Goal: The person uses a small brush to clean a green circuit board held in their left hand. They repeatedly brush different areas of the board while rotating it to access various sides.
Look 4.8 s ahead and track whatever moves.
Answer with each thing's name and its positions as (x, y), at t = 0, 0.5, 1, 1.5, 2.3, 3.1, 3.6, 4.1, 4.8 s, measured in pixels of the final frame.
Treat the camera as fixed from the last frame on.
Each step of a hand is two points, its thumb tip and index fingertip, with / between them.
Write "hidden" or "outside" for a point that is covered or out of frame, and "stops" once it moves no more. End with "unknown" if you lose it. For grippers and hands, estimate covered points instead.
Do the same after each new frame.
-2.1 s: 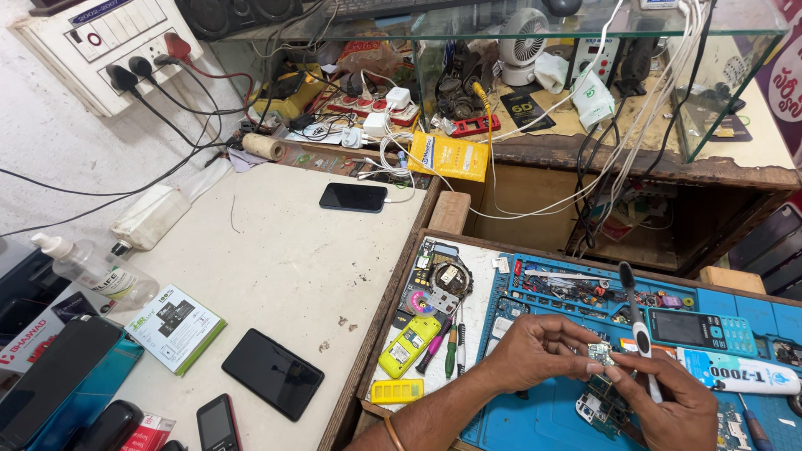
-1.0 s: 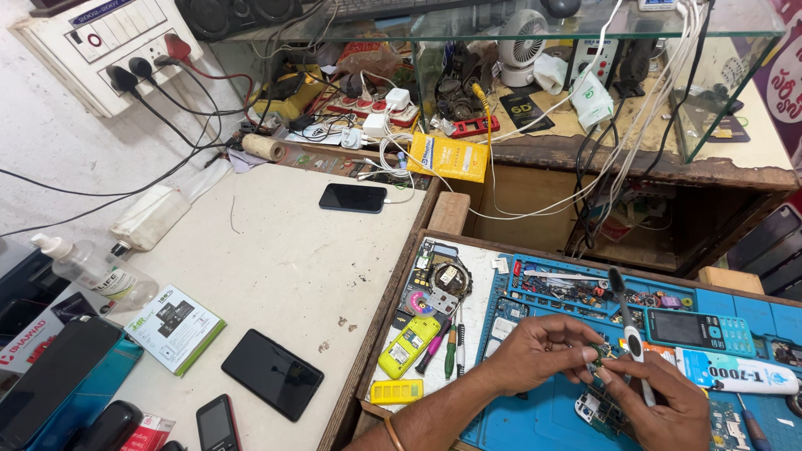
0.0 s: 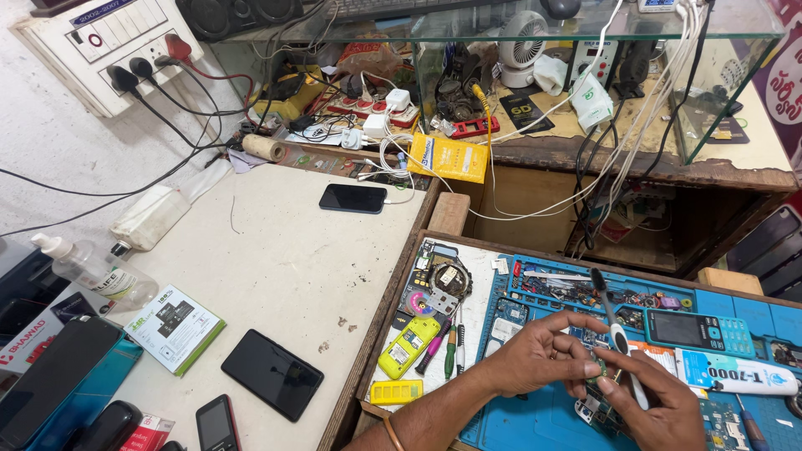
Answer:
black and white toothbrush: (618, 336) (626, 333) (638, 331) (641, 331) (641, 334) (630, 338) (652, 339) (637, 341) (637, 343)
left hand: (589, 367)/(598, 334) (587, 360)/(595, 334) (586, 359)/(593, 342) (587, 364)/(597, 339) (587, 359)/(599, 343) (589, 360)/(593, 337) (596, 372)/(609, 351) (590, 362)/(601, 347) (595, 373)/(596, 349)
right hand: (604, 385)/(604, 351) (603, 380)/(606, 353) (608, 374)/(615, 350) (606, 375)/(617, 350) (604, 377)/(617, 352) (596, 380)/(606, 347) (606, 386)/(627, 362) (598, 388)/(613, 360) (597, 381)/(614, 356)

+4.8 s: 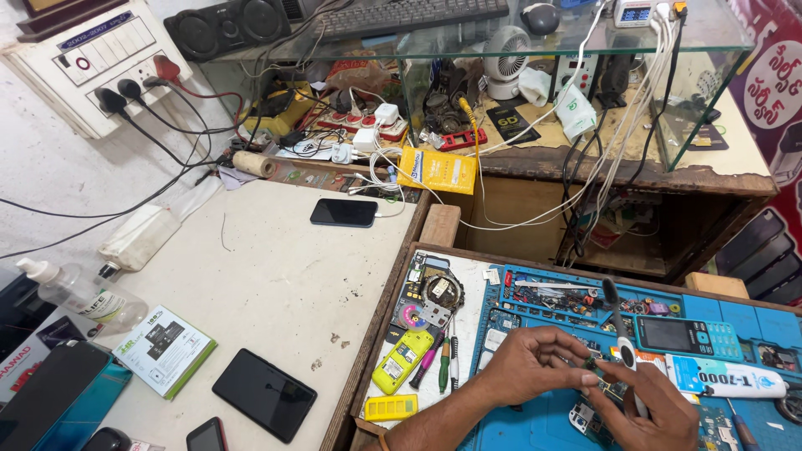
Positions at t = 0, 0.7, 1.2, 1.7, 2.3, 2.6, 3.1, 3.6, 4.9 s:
left hand: (584, 379)/(584, 355) (585, 381)/(591, 355) (585, 383)/(590, 357) (584, 384)/(592, 346) (585, 372)/(591, 352) (584, 367)/(593, 346) (583, 364)/(587, 363) (590, 381)/(593, 362) (577, 360)/(584, 352)

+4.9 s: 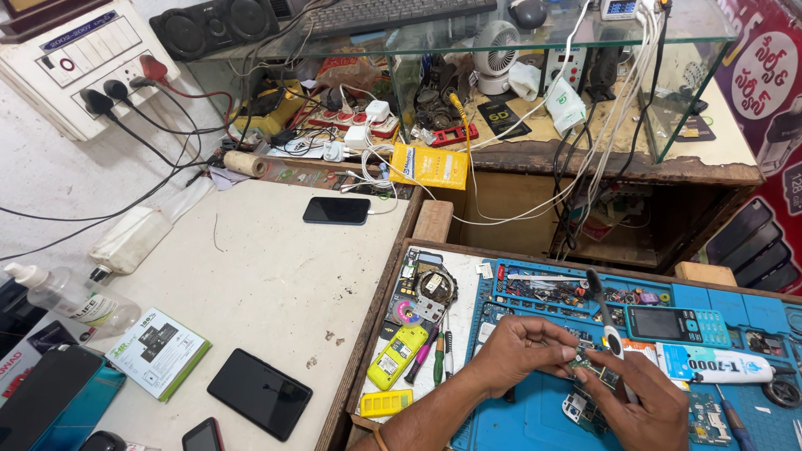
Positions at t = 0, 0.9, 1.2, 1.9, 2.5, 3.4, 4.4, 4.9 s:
black and white toothbrush: (610, 336) (616, 336) (617, 336) (603, 338) (594, 338) (600, 339) (621, 337) (617, 337)
left hand: (568, 351)/(574, 343) (574, 364)/(581, 338) (569, 353)/(578, 335) (572, 358)/(582, 338) (574, 379)/(584, 343) (570, 361)/(576, 339) stops
right hand: (578, 375)/(592, 350) (598, 370)/(598, 349) (591, 374)/(599, 349) (574, 387)/(586, 350) (572, 396)/(582, 356) (577, 386)/(583, 353) (590, 380)/(600, 349) (587, 379)/(597, 347)

